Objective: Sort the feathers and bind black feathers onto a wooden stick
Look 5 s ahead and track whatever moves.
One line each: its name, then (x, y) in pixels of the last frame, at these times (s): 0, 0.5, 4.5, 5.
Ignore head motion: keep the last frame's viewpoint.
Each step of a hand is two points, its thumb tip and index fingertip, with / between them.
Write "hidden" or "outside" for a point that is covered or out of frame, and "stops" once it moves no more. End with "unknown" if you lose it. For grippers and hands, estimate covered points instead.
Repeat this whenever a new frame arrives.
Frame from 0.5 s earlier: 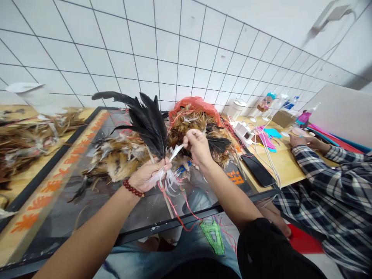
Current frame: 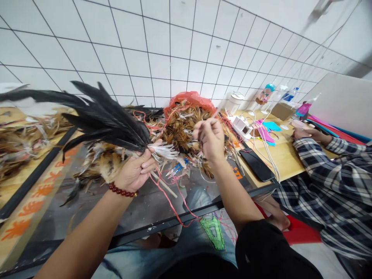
bunch of long black feathers: (108, 120) (110, 118) (171, 104) (178, 98)
bundle of white ties: (163, 151) hidden (157, 176) (157, 176)
thin wooden stick: (157, 178) (159, 179) (110, 211) (110, 211)
red string: (174, 206) (177, 207) (189, 258) (189, 258)
single white tie: (213, 118) (153, 145) (177, 142) (180, 139)
left hand: (154, 149)/(153, 151) (156, 151)/(160, 144) unknown
right hand: (203, 122)/(203, 128) (152, 158)/(155, 165) (172, 141)/(174, 149) (177, 136)/(176, 145)

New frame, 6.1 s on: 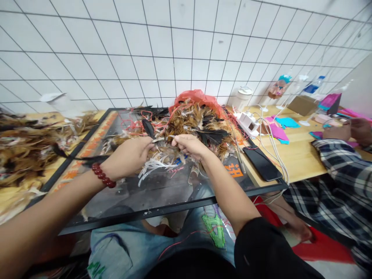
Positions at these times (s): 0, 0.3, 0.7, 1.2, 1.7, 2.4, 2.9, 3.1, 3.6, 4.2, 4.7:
bunch of long black feathers: (96, 159) (119, 175) (93, 158) (93, 156) (86, 172) (109, 175) (102, 190) (99, 196) (96, 213) (106, 198) (115, 200)
single white tie: (160, 140) (168, 137) (161, 144) (159, 146) (157, 146) (149, 141) (143, 139) (141, 138) (136, 143) (164, 166) (167, 170)
left hand: (151, 147)/(151, 153) (167, 141)/(166, 150) (156, 145)/(153, 152) (155, 149)/(152, 155) (154, 146)/(150, 154) (149, 142)/(146, 156) unknown
right hand: (171, 137)/(173, 147) (167, 141)/(169, 151) (168, 145)/(168, 151) (162, 153)/(164, 158) (159, 154)/(164, 161) (181, 166)/(178, 167) (180, 158)/(179, 158) (179, 166)/(177, 160) (151, 152)/(156, 154) (164, 164)/(168, 165) (167, 161)/(168, 165)

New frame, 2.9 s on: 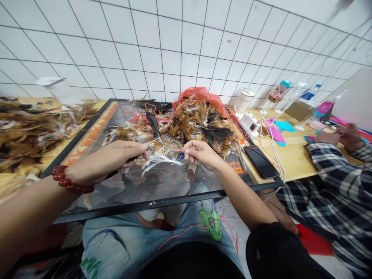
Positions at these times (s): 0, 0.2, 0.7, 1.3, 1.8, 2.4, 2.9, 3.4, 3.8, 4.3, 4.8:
bunch of long black feathers: (113, 176) (110, 182) (111, 198) (115, 186) (124, 188) (129, 178) (135, 170) (133, 170) (132, 169) (133, 172) (138, 155)
single white tie: (154, 130) (152, 129) (149, 133) (172, 158) (174, 162) (175, 169) (172, 173) (173, 172) (174, 164) (176, 162) (183, 158)
right hand: (186, 152)/(185, 152) (185, 160)/(183, 154) (162, 143)/(165, 145) (172, 156)/(175, 158) (174, 154)/(175, 158) (167, 162)/(172, 163) (163, 166)/(168, 166) (165, 161)/(168, 162) (173, 175)/(175, 173) (175, 166)/(177, 169) (179, 166)/(181, 172)

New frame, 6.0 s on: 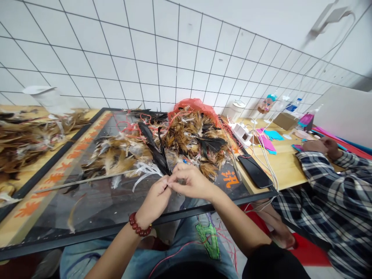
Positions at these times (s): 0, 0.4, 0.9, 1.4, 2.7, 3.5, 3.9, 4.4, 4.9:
bunch of long black feathers: (158, 157) (155, 155) (157, 156) (166, 157) (156, 156) (157, 154) (155, 155) (166, 152) (168, 152)
single white tie: (175, 173) (173, 176) (169, 180) hidden (170, 177) (166, 177) (167, 180) stops
left hand: (177, 182)/(173, 190) (171, 179)/(175, 182) (173, 181)/(170, 177) (165, 183)/(170, 174) (170, 178)/(169, 185) (166, 180)/(165, 182) (166, 181)/(162, 181) (163, 183)/(164, 180) (162, 181)/(165, 181)
right hand: (171, 182)/(169, 183) (170, 178)/(166, 174) (176, 180)/(170, 175) (170, 178)/(162, 176) (175, 177)/(173, 179) (171, 177)/(167, 178) (173, 179)/(172, 182) (167, 178)/(158, 173) (166, 177)/(161, 181)

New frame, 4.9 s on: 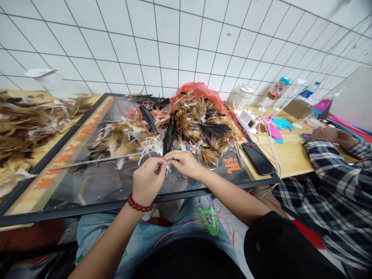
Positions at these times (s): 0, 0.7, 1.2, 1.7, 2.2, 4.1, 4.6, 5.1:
bunch of long black feathers: (169, 136) (173, 134) (149, 116) (181, 126) (178, 127) (109, 109) (84, 130) (177, 95)
bundle of white ties: (151, 148) (151, 148) (151, 148) (151, 148) (151, 148) (103, 149) (96, 167) (103, 150)
thin wooden stick: (94, 161) (94, 161) (94, 161) (94, 161) (75, 166) hidden outside (131, 159)
single white tie: (167, 164) (168, 161) (150, 155) hidden hidden hidden hidden (163, 130)
left hand: (163, 164)/(166, 164) (167, 163)/(163, 162) (162, 159)/(152, 154) (125, 156)/(129, 157) (126, 159)/(126, 162) unknown
right hand: (168, 161)/(163, 164) (172, 157)/(169, 160) (170, 157)/(167, 154) (176, 152)/(185, 157) (173, 154)/(179, 157) (109, 144)/(116, 142) (81, 161)/(92, 160) (157, 119)/(164, 124)

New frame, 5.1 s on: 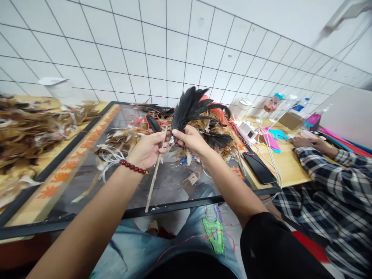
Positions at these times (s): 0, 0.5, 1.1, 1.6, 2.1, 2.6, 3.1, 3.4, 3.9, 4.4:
bunch of long black feathers: (187, 109) (178, 117) (162, 123) (179, 113) (162, 111) (169, 111) (176, 97) (161, 80) (152, 65) (175, 86)
thin wooden stick: (156, 169) (154, 174) (156, 174) (158, 173) (160, 160) (150, 149) (153, 132) (152, 123) (142, 115) (151, 137)
single white tie: (172, 139) (172, 145) (171, 148) hidden hidden hidden hidden hidden hidden hidden
small tuft of black feathers: (220, 140) (220, 140) (220, 140) (220, 140) (220, 140) (220, 140) (220, 140) (215, 132) (205, 115) (190, 89)
left hand: (167, 138)/(170, 134) (173, 145)/(173, 144) (175, 143)/(175, 147) (176, 143)/(172, 146) (169, 139)/(171, 144) (168, 135)/(168, 143) (173, 127)/(171, 135) (167, 115)/(166, 116) (161, 109)/(161, 109) (180, 120)/(176, 123)
right hand: (168, 130)/(173, 134) (171, 135)/(180, 138) (168, 141)/(171, 131) (165, 131)/(167, 140) (166, 134)/(169, 142) (166, 133)/(170, 138) (163, 123)/(169, 130) (194, 119)/(195, 119) (218, 126)/(214, 125) (179, 118)/(181, 121)

